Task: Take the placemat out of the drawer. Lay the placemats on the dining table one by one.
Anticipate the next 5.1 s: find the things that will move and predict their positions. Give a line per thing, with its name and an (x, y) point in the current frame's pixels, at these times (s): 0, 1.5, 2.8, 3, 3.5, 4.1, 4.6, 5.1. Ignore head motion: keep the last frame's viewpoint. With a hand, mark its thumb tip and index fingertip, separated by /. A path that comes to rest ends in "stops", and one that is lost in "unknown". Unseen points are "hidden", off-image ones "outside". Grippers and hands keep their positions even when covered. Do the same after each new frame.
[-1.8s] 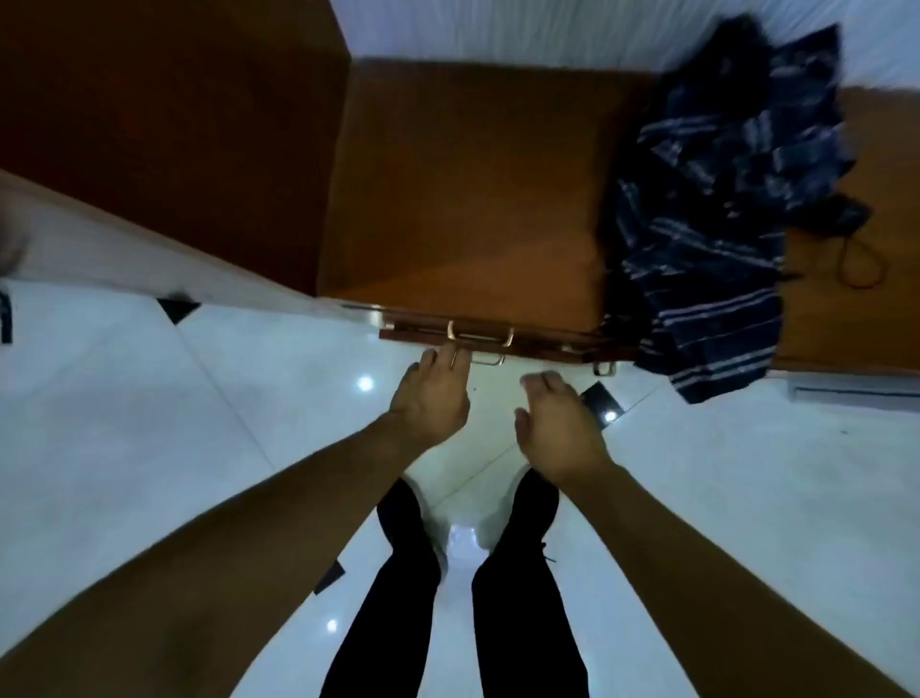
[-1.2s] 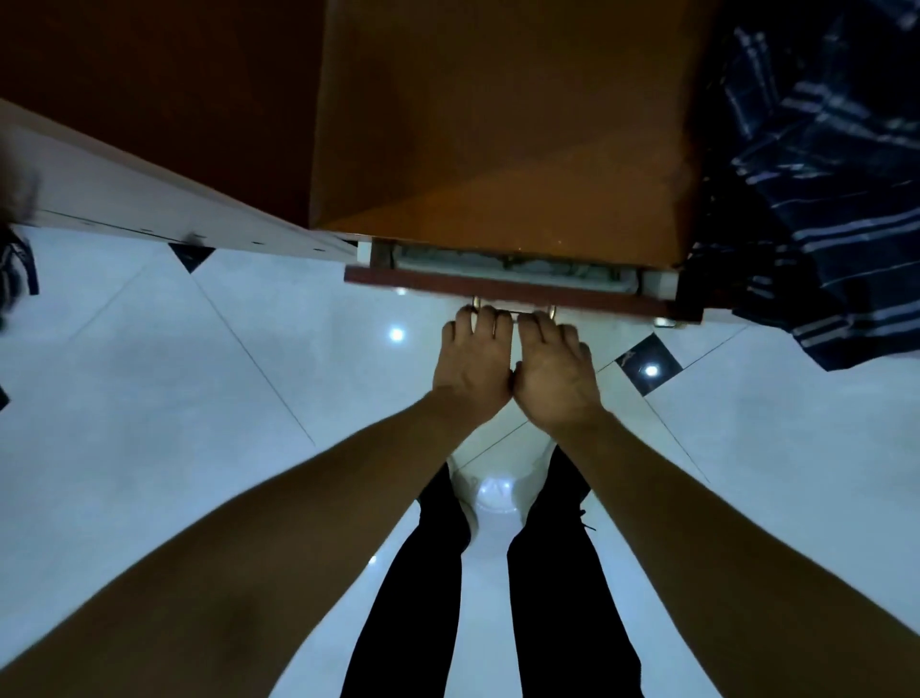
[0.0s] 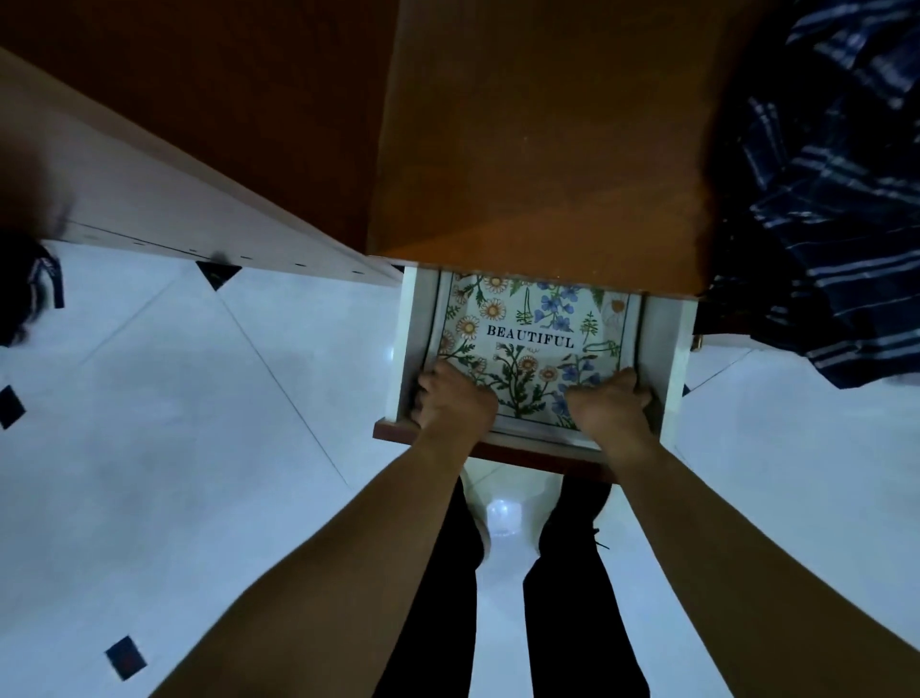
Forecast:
green wildflower placemat: (529, 343) (548, 394) hidden hidden hidden hidden hidden hidden
left hand: (488, 389)/(440, 368) (450, 451)/(445, 443) unknown
right hand: (574, 392)/(627, 375) (645, 410)/(650, 434) unknown

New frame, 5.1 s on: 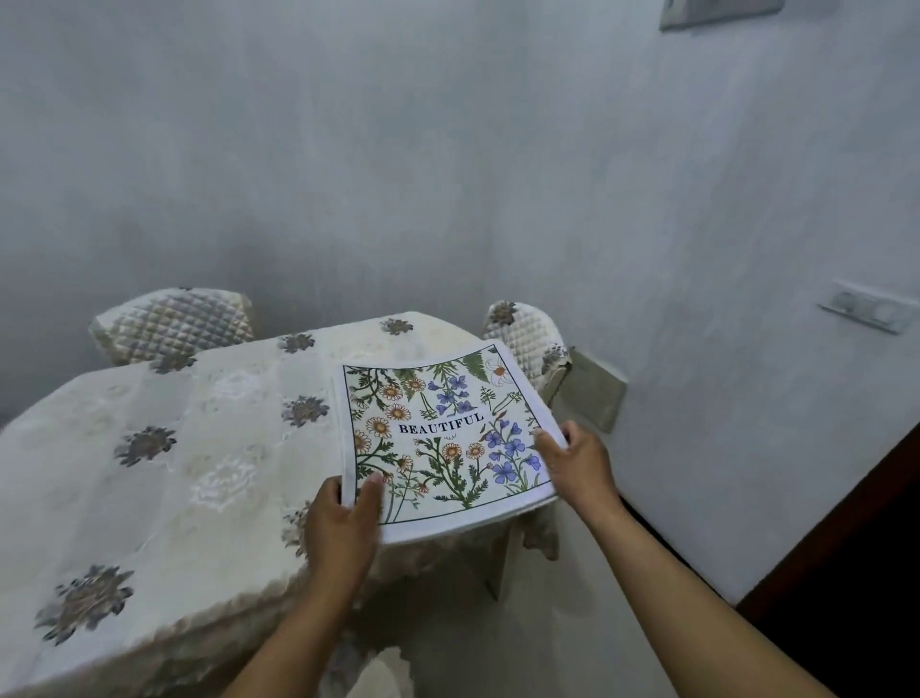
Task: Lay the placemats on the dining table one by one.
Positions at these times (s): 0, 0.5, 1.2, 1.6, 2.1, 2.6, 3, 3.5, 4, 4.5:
green wildflower placemat: (443, 433) (467, 387) (465, 434) (466, 425) (350, 477) (211, 494) (220, 520) (219, 520) (225, 526) (225, 525)
left hand: (373, 475)/(370, 479) (432, 404)/(424, 408) (449, 454)/(432, 463) (435, 444)/(434, 450) (282, 511)/(287, 521) (104, 545)/(109, 559) (126, 577)/(121, 581) (183, 567)/(169, 547) (189, 491)/(179, 471) (149, 504)/(129, 496)
right hand: (535, 433)/(545, 449) (532, 381)/(538, 387) (519, 426)/(527, 426) (519, 413)/(524, 416) (424, 458)/(427, 464) (296, 468)/(302, 480) (292, 509)/(298, 510) (238, 542)/(247, 513) (187, 485)/(192, 464) (256, 473)/(265, 450)

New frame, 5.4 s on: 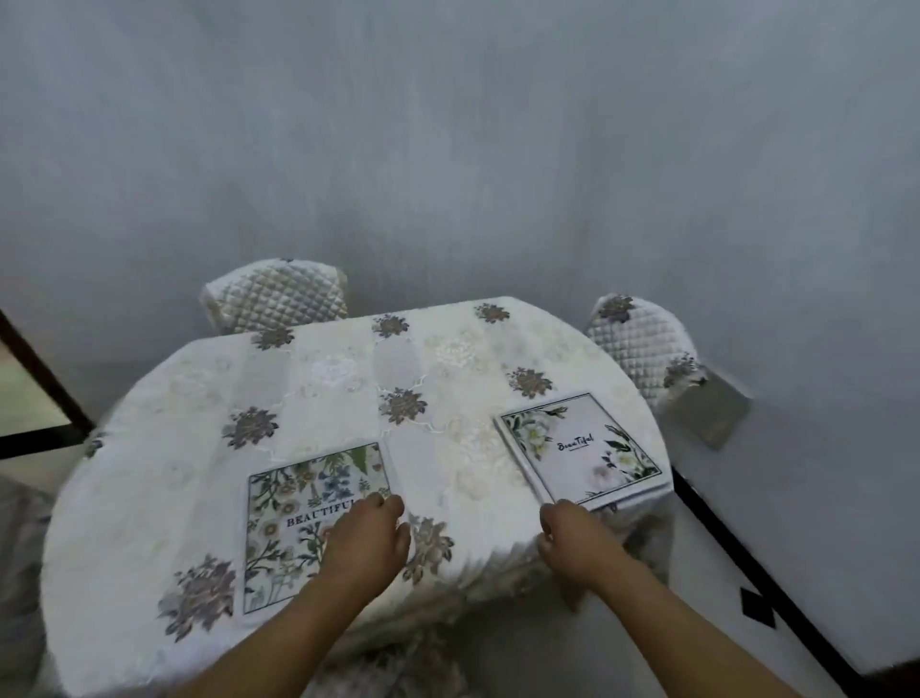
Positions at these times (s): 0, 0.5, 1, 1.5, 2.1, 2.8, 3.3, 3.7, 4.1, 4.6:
white rose placemat: (578, 449) (578, 449) (578, 449) (565, 464) (581, 460) (596, 343) (577, 304) (558, 330) (549, 352) (549, 355)
left hand: (407, 518)/(401, 514) (610, 509)/(591, 500) (550, 453)/(540, 454) (534, 465)/(533, 468) (577, 454)/(580, 461) (623, 350)/(625, 360) (619, 315)/(622, 321) (593, 339)/(600, 339) (590, 362)/(596, 362) (588, 353)/(578, 359)
right hand: (541, 533)/(550, 533) (771, 526)/(796, 535) (664, 446)/(672, 446) (632, 435)/(637, 431) (635, 420)/(630, 424) (633, 296)/(640, 301) (588, 259)/(592, 262) (557, 289)/(562, 290) (537, 314)/(542, 313) (567, 334)/(551, 335)

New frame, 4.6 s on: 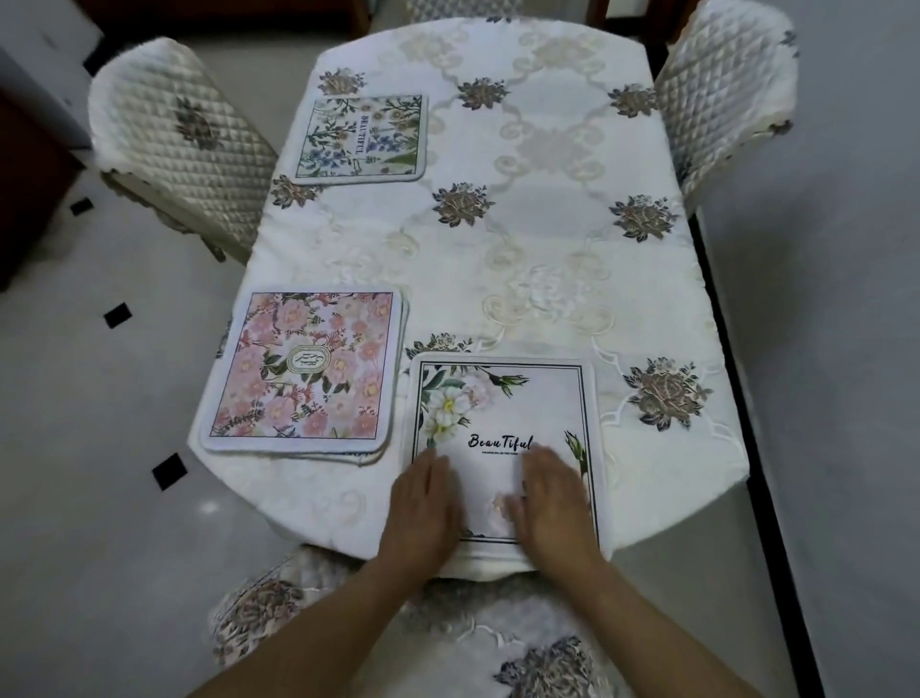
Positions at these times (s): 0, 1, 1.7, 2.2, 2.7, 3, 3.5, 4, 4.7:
white rose placemat: (502, 450) (502, 444) (529, 365) stops
pink floral placemat: (306, 363) (306, 363) (306, 363) (326, 369) (330, 378) (322, 391) (405, 362) (548, 424) (763, 382)
left hand: (447, 503)/(439, 469) (460, 378)/(450, 349) (385, 468)/(386, 437) (261, 307)/(270, 292) (278, 294)/(278, 286) (247, 309)/(237, 313) (274, 297)/(241, 303) (423, 405)/(392, 421) (694, 371)/(665, 399)
right hand: (518, 494)/(530, 460) (561, 382)/(580, 350) (519, 471)/(540, 452) (303, 452)/(297, 460) (287, 442)/(284, 444) (308, 444)/(313, 450) (462, 403)/(454, 426) (706, 459)/(704, 493) outside

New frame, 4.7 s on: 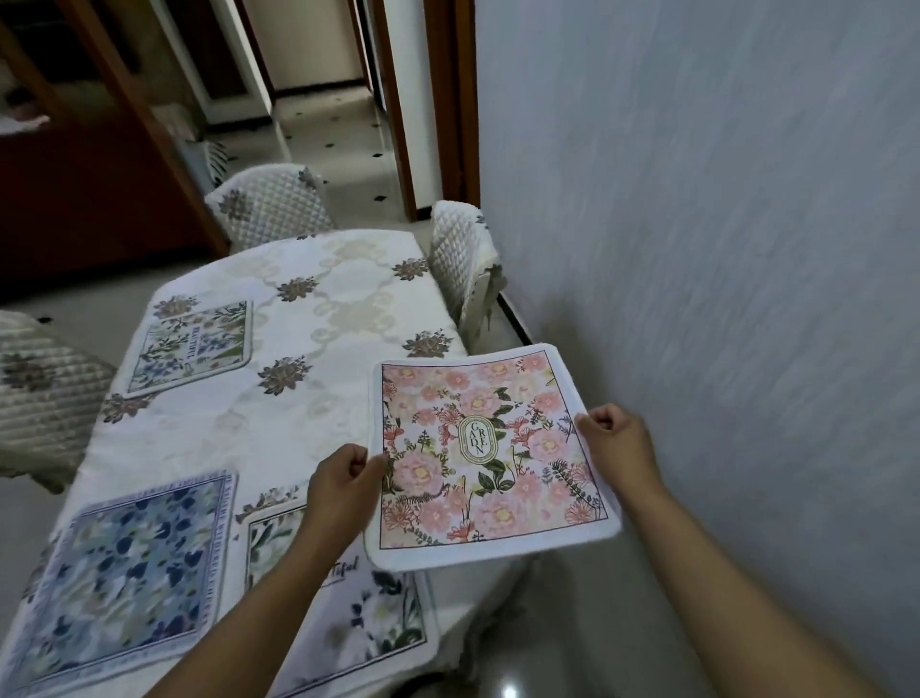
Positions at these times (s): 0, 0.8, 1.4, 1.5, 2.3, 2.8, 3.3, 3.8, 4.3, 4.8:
pink floral placemat: (482, 445) (496, 314) (439, 256) (430, 250) (373, 278) (375, 289) (375, 296) stops
left hand: (382, 456)/(366, 482) (429, 339)/(428, 349) (419, 288)/(420, 293) (422, 283)/(425, 286) (387, 301)/(391, 299) (408, 288)/(391, 294) (412, 306)/(397, 323) (338, 306)/(320, 320) (415, 307)/(399, 322) (436, 369)/(426, 383)
right hand: (578, 417)/(581, 432) (558, 278)/(571, 279) (457, 213)/(464, 216) (439, 208)/(449, 209) (368, 249)/(374, 245) (402, 278)/(383, 281) (397, 269)/(379, 276) (339, 281)/(319, 283) (396, 264)/(388, 275) (399, 308)/(396, 301)

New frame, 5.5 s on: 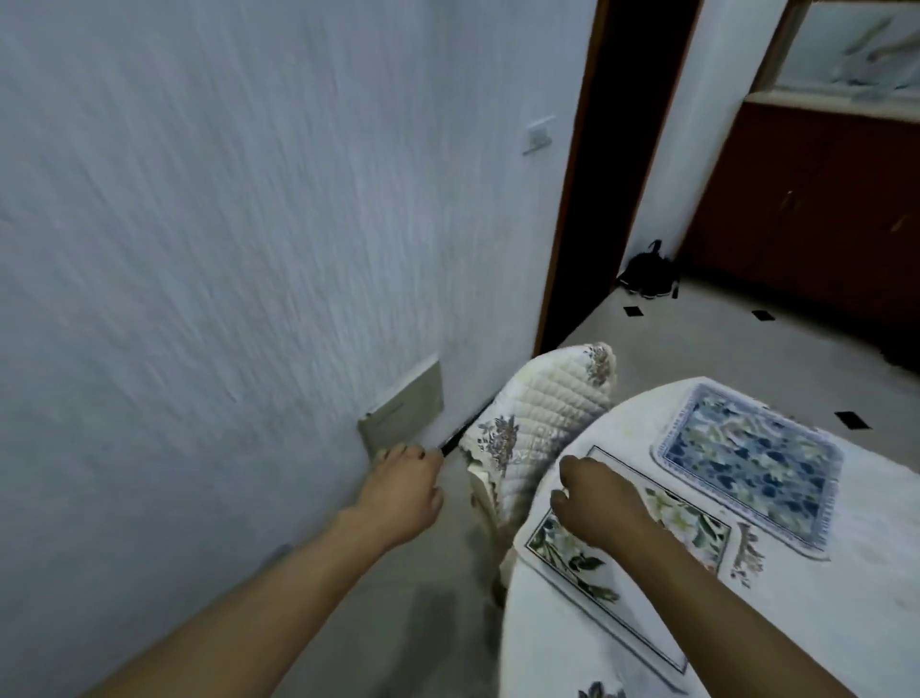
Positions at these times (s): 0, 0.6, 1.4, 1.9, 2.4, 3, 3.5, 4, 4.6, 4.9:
blue floral placemat: (750, 459) (750, 459) (750, 459) (750, 459) (744, 454) (726, 468) (881, 441) outside outside outside
left hand: (440, 483)/(435, 466) (477, 346)/(479, 337) (650, 368)/(656, 366) (692, 362)/(704, 366) (739, 367)/(750, 370) (785, 412)/(778, 418) outside/(919, 351) outside outside outside
right hand: (557, 487)/(568, 485) (564, 401)/(576, 408) (704, 456)/(701, 456) (670, 437)/(664, 448) (695, 441)/(695, 441) (720, 461)/(717, 442) (885, 420)/(860, 409) outside outside outside

